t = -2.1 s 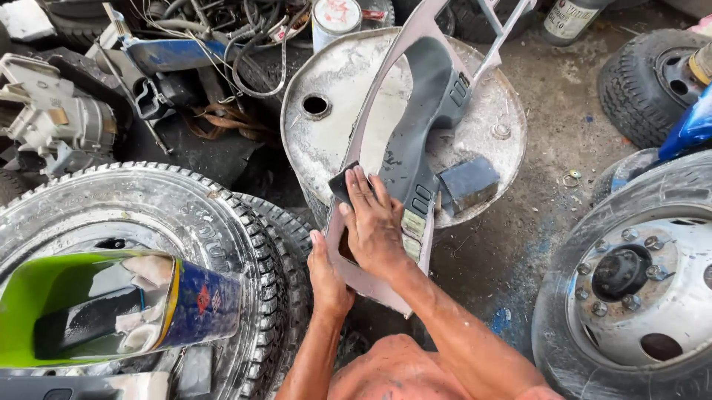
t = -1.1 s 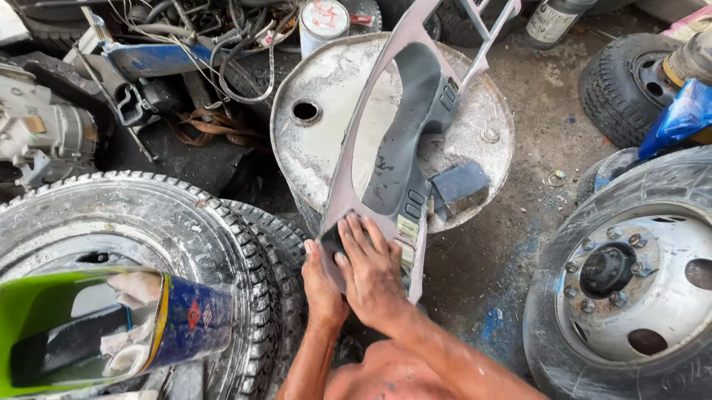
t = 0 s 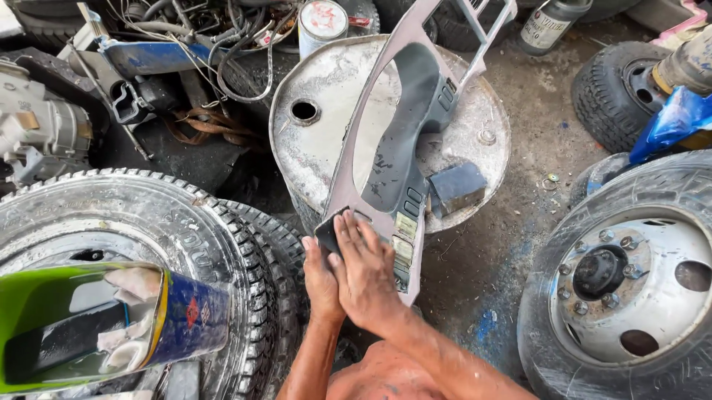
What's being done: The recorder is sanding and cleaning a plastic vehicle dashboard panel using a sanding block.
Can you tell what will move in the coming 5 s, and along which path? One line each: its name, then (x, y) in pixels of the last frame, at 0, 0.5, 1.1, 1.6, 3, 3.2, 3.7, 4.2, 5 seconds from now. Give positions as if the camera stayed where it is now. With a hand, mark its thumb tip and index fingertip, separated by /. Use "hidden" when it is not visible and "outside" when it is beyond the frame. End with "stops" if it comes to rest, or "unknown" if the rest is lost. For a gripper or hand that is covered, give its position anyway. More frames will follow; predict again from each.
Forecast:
pink and grey dashboard panel: (400, 133) (396, 137) (393, 135) (407, 130) (415, 120) stops
folded black sandpaper: (332, 233) (357, 241) (368, 227) (381, 225) (349, 196) (353, 145) (348, 161) (348, 178) (356, 91)
left hand: (306, 241)/(336, 225) (304, 240)/(329, 221) (311, 239)/(328, 222) (319, 239)/(325, 219) (337, 243)/(341, 222) (344, 250)/(345, 228) (354, 252)/(345, 231) (355, 267)/(344, 228) (357, 278)/(345, 240)
right hand: (340, 241)/(347, 205) (365, 267)/(367, 232) (369, 243)/(368, 208) (386, 236)/(378, 209) (353, 202)/(361, 168) (351, 171)/(357, 142) (348, 176)/(353, 147) (350, 182)/(355, 152) (357, 99)/(363, 82)

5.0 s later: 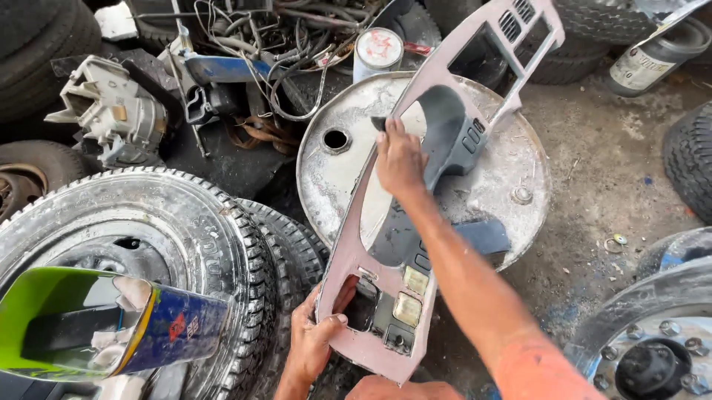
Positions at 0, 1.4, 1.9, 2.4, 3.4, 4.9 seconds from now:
pink and grey dashboard panel: (428, 169) (414, 178) (417, 179) (430, 188) (432, 170) (431, 173)
folded black sandpaper: (382, 126) (133, 254) (444, 255) (435, 280) (418, 300) (412, 341)
left hand: (339, 319)/(340, 275) (337, 313)/(340, 297) (384, 338)/(370, 318) (403, 335)/(392, 321) (395, 334)/(388, 317) (388, 337)/(383, 322)
right hand: (381, 135)/(391, 117) (73, 325)/(78, 318) (443, 264)/(431, 238) (433, 301)/(439, 276) (414, 324)/(427, 295) (413, 358)/(421, 330)

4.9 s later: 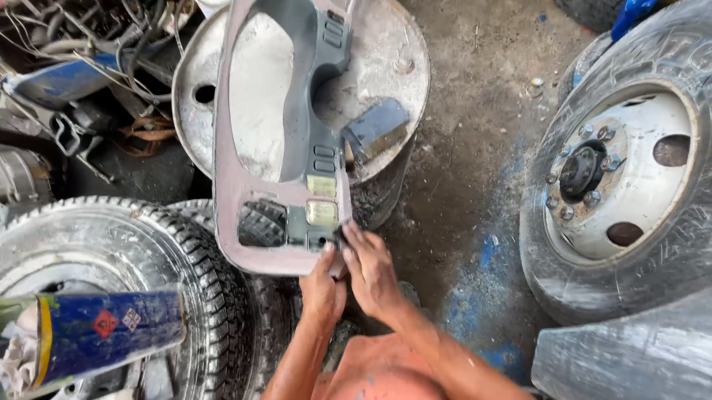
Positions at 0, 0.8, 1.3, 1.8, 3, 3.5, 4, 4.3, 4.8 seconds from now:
pink and grey dashboard panel: (298, 80) (296, 82) (294, 80) (289, 80) (294, 89) (297, 93) stops
folded black sandpaper: (344, 238) (364, 254) (359, 185) (348, 168) (362, 236) (352, 233) (348, 228) (345, 216) (340, 227)
left hand: (330, 248)/(326, 240) (329, 248)/(318, 233) (325, 247)/(309, 230) (324, 247)/(309, 231) (337, 240)/(340, 227) (335, 252)/(329, 242) (333, 256)/(327, 246) (334, 259)/(326, 244) (330, 260)/(321, 249)
right hand: (349, 251)/(349, 226) (366, 241)/(351, 233) (358, 188)/(341, 189) (348, 171)/(339, 182) (362, 261)/(365, 232) (355, 258)/(354, 234) (353, 253)/(352, 226) (351, 235)/(353, 212) (341, 244)/(339, 222)

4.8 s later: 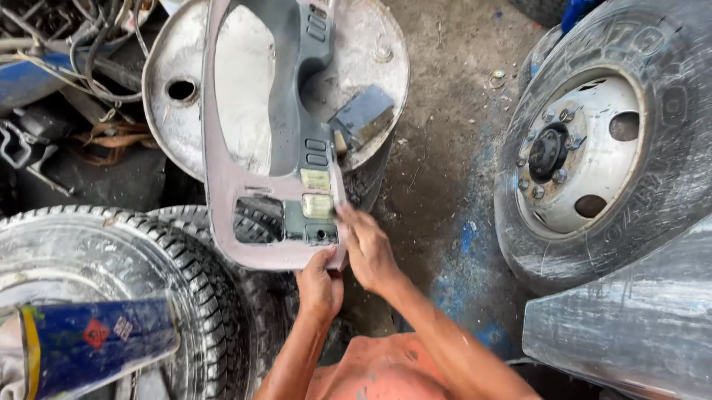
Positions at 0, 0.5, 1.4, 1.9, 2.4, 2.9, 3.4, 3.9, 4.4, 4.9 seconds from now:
pink and grey dashboard panel: (285, 87) (282, 81) (287, 87) (285, 90) (276, 94) (275, 93) (274, 94) (276, 89) (281, 96) (295, 98)
folded black sandpaper: (340, 216) (333, 181) (338, 191) (368, 235) (349, 263) (340, 276) (349, 235) (353, 222) (382, 233) (371, 255)
left hand: (330, 251)/(320, 241) (322, 250)/(315, 242) (328, 257)/(320, 243) (314, 246)/(312, 240) (321, 242)/(325, 238) (319, 240)/(317, 232) (317, 240)/(316, 234) (315, 240)/(319, 237) (318, 248)/(315, 240) (334, 248)/(342, 258)
right hand: (343, 232)/(338, 211) (335, 194)/(332, 174) (344, 210)/(337, 188) (375, 220)/(358, 222) (347, 275)/(350, 249) (338, 293)/(346, 263) (346, 246)/(342, 232) (351, 230)/(350, 245) (396, 213)/(371, 210) (373, 228)/(352, 243)

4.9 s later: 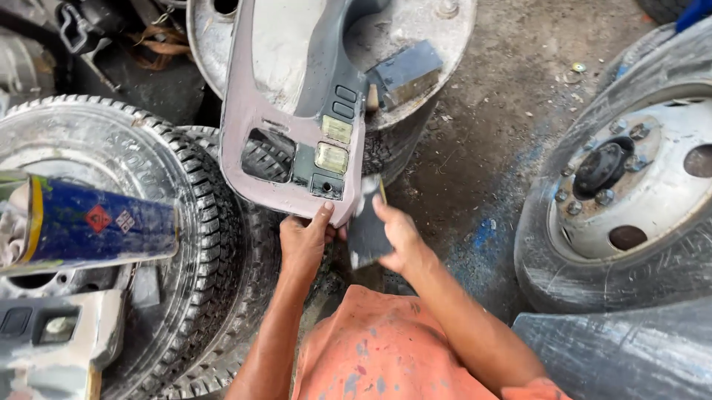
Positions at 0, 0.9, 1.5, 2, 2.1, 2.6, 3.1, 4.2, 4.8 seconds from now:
pink and grey dashboard panel: (327, 33) (329, 36) (332, 17) (329, 13) (335, 15) (340, 13) (338, 5) (337, 14) (339, 15)
folded black sandpaper: (368, 222) (375, 217) (332, 218) (334, 215) (342, 192) (383, 234) (337, 215) (348, 194) (334, 222)
left hand: (330, 205)/(337, 217) (311, 182)/(323, 185) (318, 177)/(319, 167) (315, 178)/(320, 177) (319, 183)/(322, 188) (320, 181)/(319, 172) (318, 178)/(317, 166) (317, 182)/(317, 182) (315, 181)/(313, 172)
right hand: (377, 197)/(353, 205) (377, 230)/(372, 200) (333, 234)/(345, 209) (330, 234)/(346, 208) (335, 216)/(351, 190) (377, 253)/(390, 227) (333, 236)/(347, 211) (341, 218)/(357, 190) (329, 246)/(346, 216)

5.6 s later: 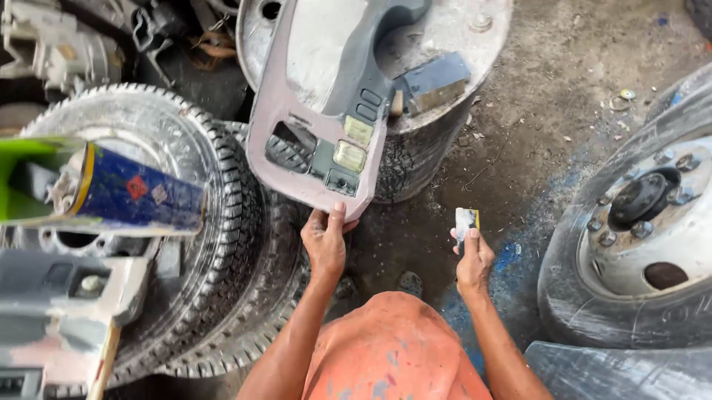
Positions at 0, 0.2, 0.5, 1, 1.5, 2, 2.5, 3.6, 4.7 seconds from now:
pink and grey dashboard panel: (358, 44) (355, 43) (354, 35) (353, 21) (353, 21) (353, 21) (353, 21) (353, 21) (366, 33)
folded black sandpaper: (466, 227) (476, 222) (453, 191) (130, 93) (71, 132) outside (379, 93) (424, 97) (389, 183)
left hand: (338, 204)/(342, 200) (318, 219)/(331, 212) (343, 220)/(344, 218) (266, 214)/(277, 212) outside (17, 166)/(25, 170) (82, 114)/(76, 112) (403, 161)/(405, 130) (342, 194)/(344, 197)
right hand: (474, 230)/(461, 223) (487, 215)/(471, 208) (468, 175)/(448, 166) (125, 98)/(132, 65) (56, 190)/(71, 188) (41, 121)/(65, 117) (381, 102)/(374, 75) (443, 102)/(409, 70) (377, 156)/(386, 155)

